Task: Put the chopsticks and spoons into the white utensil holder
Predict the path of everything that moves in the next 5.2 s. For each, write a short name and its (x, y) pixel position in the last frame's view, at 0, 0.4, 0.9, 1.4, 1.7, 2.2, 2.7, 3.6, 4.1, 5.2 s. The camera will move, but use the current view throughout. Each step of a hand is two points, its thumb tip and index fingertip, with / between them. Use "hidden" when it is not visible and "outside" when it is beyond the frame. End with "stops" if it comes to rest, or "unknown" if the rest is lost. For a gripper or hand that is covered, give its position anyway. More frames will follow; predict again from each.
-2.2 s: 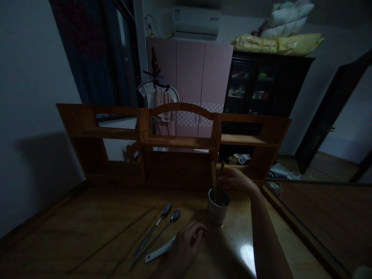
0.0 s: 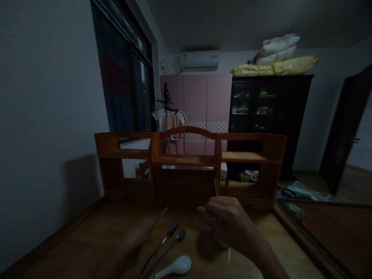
pair of wooden chopsticks: (145, 232) (194, 212) (200, 212) (200, 210) (202, 209) (201, 212) (201, 210) (202, 212) stops
left hand: (157, 231)/(158, 225) (199, 216)/(200, 216) (204, 219)/(211, 223) (207, 212)/(210, 216) (206, 214)/(206, 221) (207, 216)/(206, 220) unknown
right hand: (202, 212)/(210, 226) (206, 191)/(204, 180) (209, 203)/(209, 203) (208, 201)/(206, 192) (209, 201)/(205, 194) (206, 200)/(202, 198) (203, 203)/(209, 203) (204, 203)/(210, 208) (205, 202)/(213, 208) (206, 202)/(214, 208)

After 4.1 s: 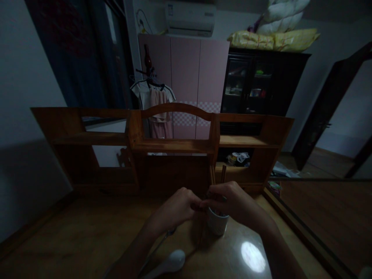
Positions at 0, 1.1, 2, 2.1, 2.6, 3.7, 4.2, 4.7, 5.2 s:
pair of wooden chopsticks: (203, 222) (204, 221) (205, 221) (200, 222) (239, 178) (231, 193) stops
left hand: (208, 219)/(207, 218) (209, 217)/(209, 219) (213, 214)/(208, 218) (210, 213)/(207, 218) (197, 180)/(197, 186) (197, 184)/(193, 194) (197, 184)/(194, 196) (195, 180)/(192, 192) (172, 183)/(178, 180)
right hand: (204, 203)/(214, 208) (205, 202)/(215, 207) (208, 204)/(208, 203) (211, 199)/(210, 199) (262, 162)/(258, 167) (232, 182)/(235, 187) (231, 182)/(232, 185) (239, 174)/(239, 175) (249, 164)/(242, 157)

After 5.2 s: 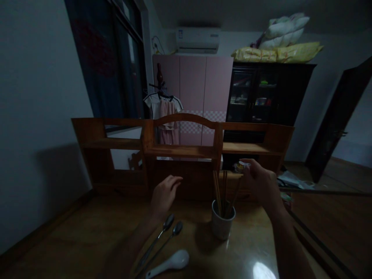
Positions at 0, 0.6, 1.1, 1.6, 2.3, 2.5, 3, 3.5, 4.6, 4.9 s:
long metal spoon: (156, 241) (150, 247) (150, 245) (160, 237) (164, 239) (165, 237) (168, 235) stops
left hand: (179, 184)/(184, 181) (170, 222)/(170, 216) (170, 231)/(165, 226) (177, 232)/(178, 218) (180, 239)/(183, 224) (179, 236)/(184, 219) (176, 233)/(180, 227) stops

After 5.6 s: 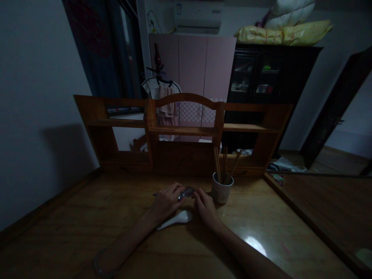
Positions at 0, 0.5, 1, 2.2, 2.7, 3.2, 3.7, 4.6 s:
long metal spoon: (174, 193) (173, 195) (173, 196) (167, 199) stops
left hand: (183, 197)/(186, 190) (185, 199)/(188, 189) (185, 201)/(190, 192) (184, 195)/(183, 197) (182, 199)/(181, 193) (182, 198)/(182, 195) (183, 198)/(183, 194) (187, 204)/(189, 202)
right hand: (196, 193)/(194, 198) (194, 195)/(191, 198) (191, 198)/(189, 201) (192, 200)/(190, 201) (193, 201)/(191, 201) (193, 201)/(191, 202) (193, 201)/(190, 201) (189, 200)/(188, 203)

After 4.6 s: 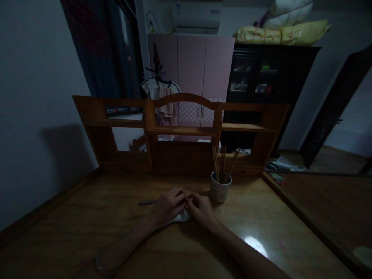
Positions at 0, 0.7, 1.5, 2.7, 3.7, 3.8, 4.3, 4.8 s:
long metal spoon: (163, 201) (164, 199) (169, 198) (177, 195) (177, 196) (177, 196) (176, 189) (173, 188)
left hand: (185, 203)/(188, 201) (186, 203)/(188, 202) (187, 204)/(190, 196) (182, 196)/(184, 194) (183, 196)/(186, 194) (183, 196)/(186, 194) (181, 191)/(183, 191) (178, 188)/(181, 189)
right hand: (188, 199)/(187, 202) (190, 198)/(187, 202) (191, 197)/(190, 201) (195, 192)/(194, 194) (190, 199)/(188, 188) (190, 198)/(188, 188) (191, 196)/(191, 186) (197, 191)/(194, 187)

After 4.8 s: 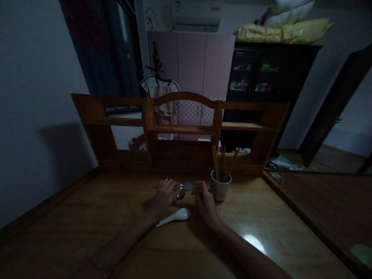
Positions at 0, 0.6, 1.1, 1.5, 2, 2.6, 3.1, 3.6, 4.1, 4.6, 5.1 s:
long metal spoon: (173, 187) (175, 186) (175, 186) (175, 186) (175, 186) (176, 187) (176, 187) (176, 188) (178, 188) (239, 159) (225, 176)
left hand: (178, 187)/(181, 187) (179, 187)/(182, 187) (178, 188)/(182, 188) (179, 188)/(181, 188) (179, 188)/(181, 188) (180, 189)/(183, 190) (180, 190)/(183, 191) (181, 191)/(184, 191) (166, 179)/(168, 182) (159, 175)/(161, 180) (166, 180)/(168, 185)
right hand: (196, 190)/(194, 186) (196, 190)/(193, 184) (198, 188)/(196, 188) (197, 189)/(195, 186) (193, 191)/(194, 186) (190, 193)/(192, 188) (190, 194)/(191, 189) (191, 192)/(191, 192) (191, 192)/(191, 192) (256, 159)/(257, 159) (228, 177)/(230, 176)

